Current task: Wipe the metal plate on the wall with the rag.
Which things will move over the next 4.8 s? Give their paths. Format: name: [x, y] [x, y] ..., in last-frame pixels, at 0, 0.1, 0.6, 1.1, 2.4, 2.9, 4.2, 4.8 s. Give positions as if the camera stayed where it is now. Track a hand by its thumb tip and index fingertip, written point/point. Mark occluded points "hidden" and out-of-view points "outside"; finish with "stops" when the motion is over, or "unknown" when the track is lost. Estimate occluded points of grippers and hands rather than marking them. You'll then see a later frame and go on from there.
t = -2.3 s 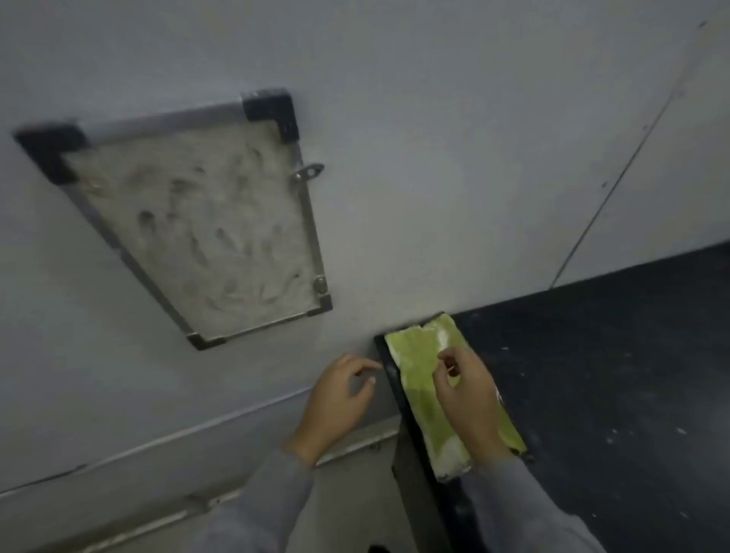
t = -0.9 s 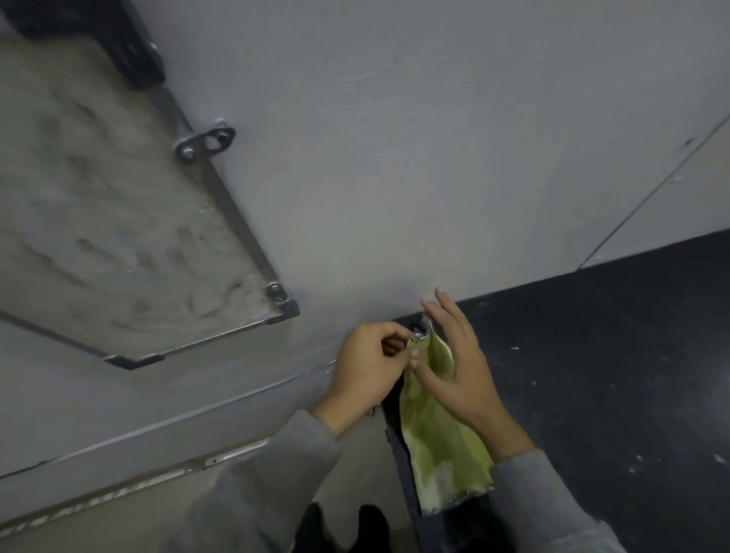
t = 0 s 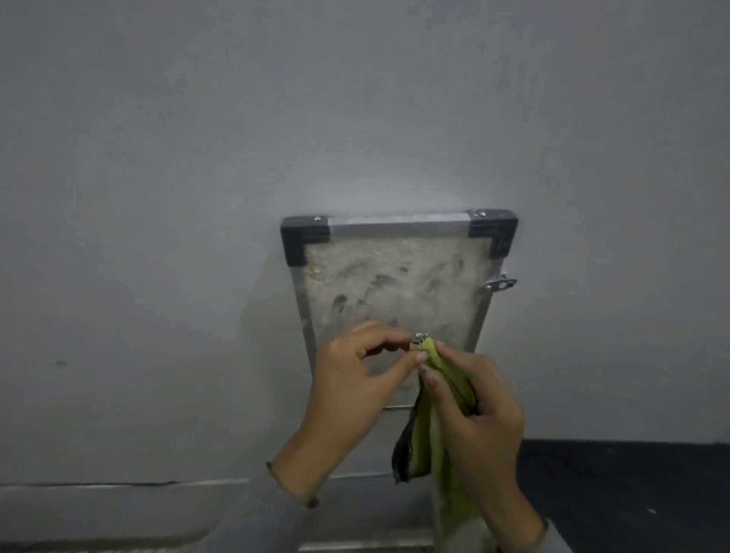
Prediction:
yellow-green rag: [429, 433] [408, 415] [376, 360] [368, 367] [360, 363] [353, 367] [356, 372] [345, 391]
left hand: [426, 351]/[425, 338] [412, 330]/[405, 314] [319, 322]/[282, 237] [320, 319]/[276, 224] [312, 306]/[275, 210] [312, 307]/[277, 213] [295, 222]/[289, 214] [295, 223]/[288, 211]
right hand: [425, 370]/[432, 342] [411, 347]/[421, 323] [388, 292]/[401, 269] [376, 296]/[382, 287] [372, 284]/[378, 269] [366, 273]/[373, 257] [361, 283]/[361, 258] [349, 295]/[347, 282]

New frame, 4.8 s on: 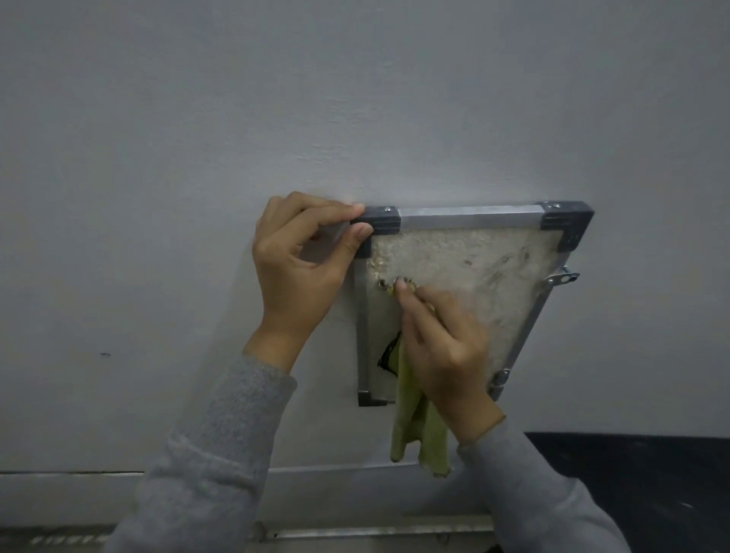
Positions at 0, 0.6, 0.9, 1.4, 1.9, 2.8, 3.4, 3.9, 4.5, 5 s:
yellow-green rag: [408, 388] [403, 408] [402, 389] [417, 367] [441, 362] [478, 370] [476, 368] [469, 362] [509, 366] [480, 378]
left hand: [365, 216]/[359, 204] [364, 214]/[357, 204] [364, 219]/[357, 210] [362, 215]/[354, 209] [361, 216]/[353, 208] [452, 207]/[437, 208] [449, 204]/[435, 210] stops
right hand: [407, 290]/[406, 277] [397, 307]/[395, 296] [409, 312]/[408, 301] [430, 300]/[434, 286] [461, 290]/[466, 282] [526, 277]/[534, 264] [499, 277]/[502, 274] [494, 285]/[497, 281] [540, 270]/[540, 271] [493, 309]/[493, 306]

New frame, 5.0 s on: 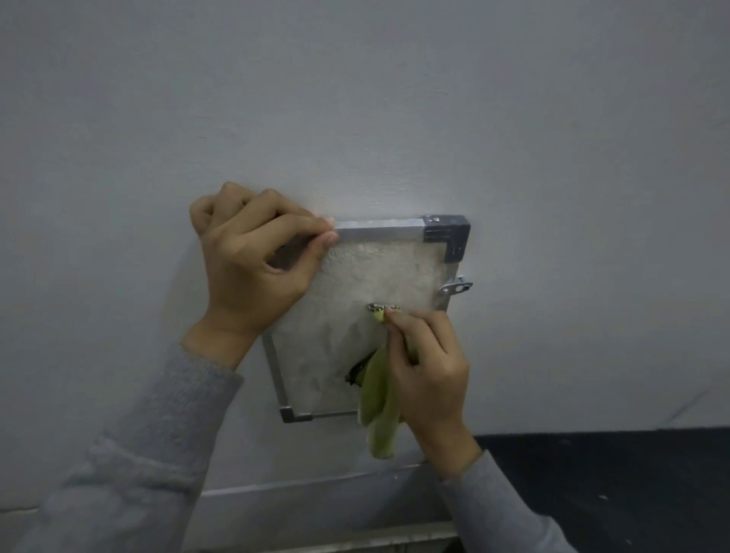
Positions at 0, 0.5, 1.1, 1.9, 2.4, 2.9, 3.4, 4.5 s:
yellow-green rag: [379, 385] [342, 444] [319, 431] [310, 469] [302, 480] [321, 458] [310, 426] [311, 463]
left hand: [330, 213]/[320, 221] [349, 442]/[310, 402] [304, 366]/[299, 335] [299, 383]/[315, 352] [306, 392]/[329, 360] [323, 375]/[340, 349] [271, 333]/[282, 314] [295, 364]/[303, 328]
right hand: [393, 318]/[392, 314] [336, 398]/[328, 382] [417, 252]/[412, 230] [433, 225]/[423, 204] stops

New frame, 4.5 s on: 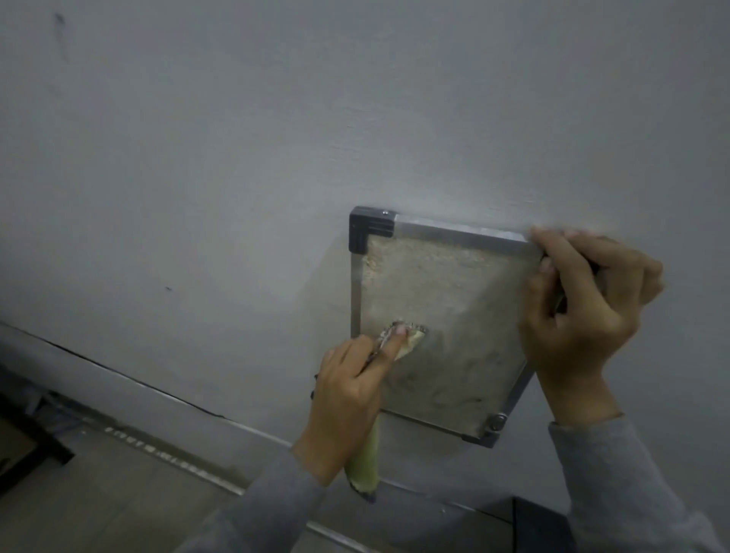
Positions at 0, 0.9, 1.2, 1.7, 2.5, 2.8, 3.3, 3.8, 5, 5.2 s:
yellow-green rag: [367, 445] [402, 455] [397, 442] [392, 452] [395, 424] [386, 437] [392, 432] [437, 435] [416, 445] [440, 431]
left hand: [378, 350]/[394, 318] [432, 357]/[443, 342] [407, 353]/[424, 326] [420, 355]/[425, 338] [406, 351]/[434, 337] [402, 367]/[430, 354] [415, 374]/[426, 370] [443, 356]/[469, 334] [457, 391]/[478, 388] [478, 353]/[503, 344]
right hand: [561, 245]/[550, 226] [556, 252]/[545, 231] [556, 253]/[543, 232] [552, 256]/[541, 234] [552, 254]/[543, 231] [553, 257]/[544, 234] [557, 256]/[544, 231] [596, 251]/[590, 238] [587, 258]/[582, 244] [589, 259]/[584, 244]

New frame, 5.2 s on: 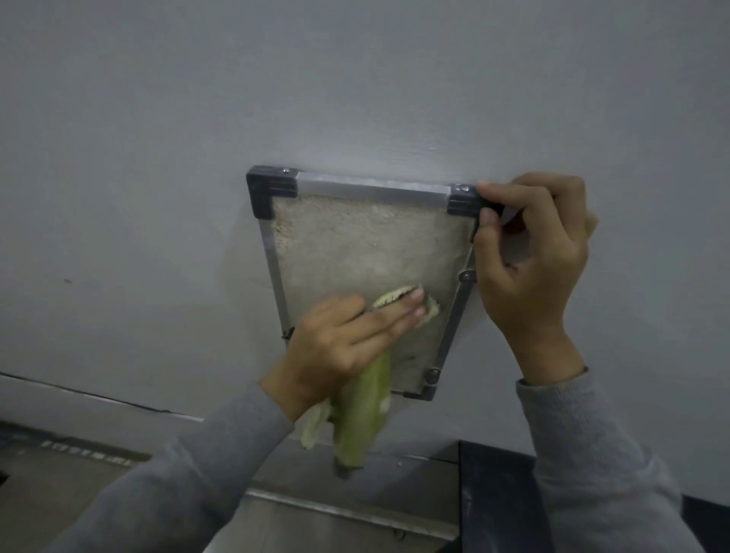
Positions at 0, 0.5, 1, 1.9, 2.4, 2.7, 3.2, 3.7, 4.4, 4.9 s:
yellow-green rag: [363, 393] [351, 422] [373, 413] [387, 374] [403, 371] [392, 406] [400, 393] [372, 413] [381, 408] [394, 403]
left hand: [397, 311]/[421, 300] [397, 361]/[415, 355] [401, 362]/[417, 361] [415, 288]/[428, 261] [442, 262]/[447, 248] [432, 311]/[421, 319] [434, 301]/[434, 291] [423, 332]/[423, 331] [436, 313]/[419, 318] [427, 315]/[410, 325]
right hand: [491, 204]/[485, 190] [492, 203]/[487, 186] [493, 200]/[487, 184] [512, 204]/[490, 181] [509, 203]/[487, 178] [510, 203]/[490, 177] [512, 206]/[491, 177] [511, 209]/[488, 182] [515, 206]/[492, 178] [514, 204]/[490, 175]

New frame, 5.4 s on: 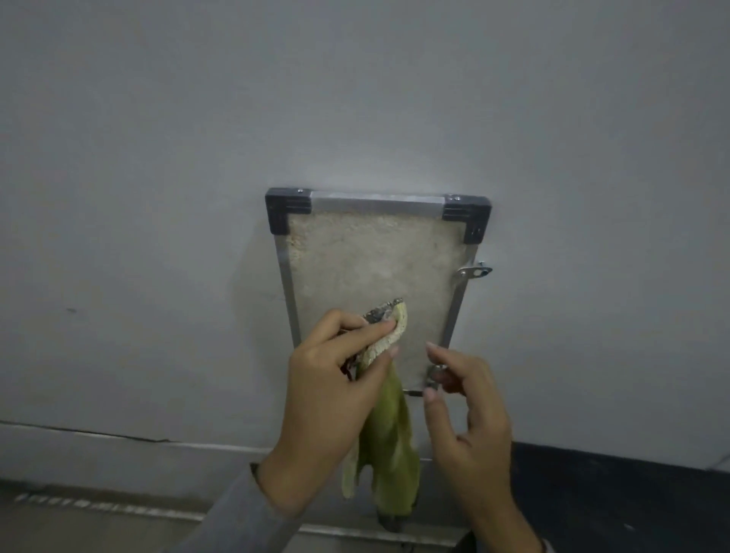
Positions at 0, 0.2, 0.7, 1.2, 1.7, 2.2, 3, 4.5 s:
yellow-green rag: [386, 422] [381, 436] [400, 362] [437, 251] [371, 353] [316, 379] [331, 427] [310, 418]
left hand: [391, 345]/[389, 312] [401, 351]/[409, 319] [273, 239]/[260, 192] [281, 227]/[274, 176] [279, 226]/[274, 178] [278, 241]/[264, 185] [298, 284]/[279, 232] [296, 286]/[279, 241]
right hand: [430, 383]/[426, 346] [380, 397]/[398, 338] [436, 291]/[489, 261] [417, 254]/[453, 236] [319, 279]/[313, 254] [342, 304]/[337, 274] [344, 365]/[343, 349] [326, 385]/[326, 361]

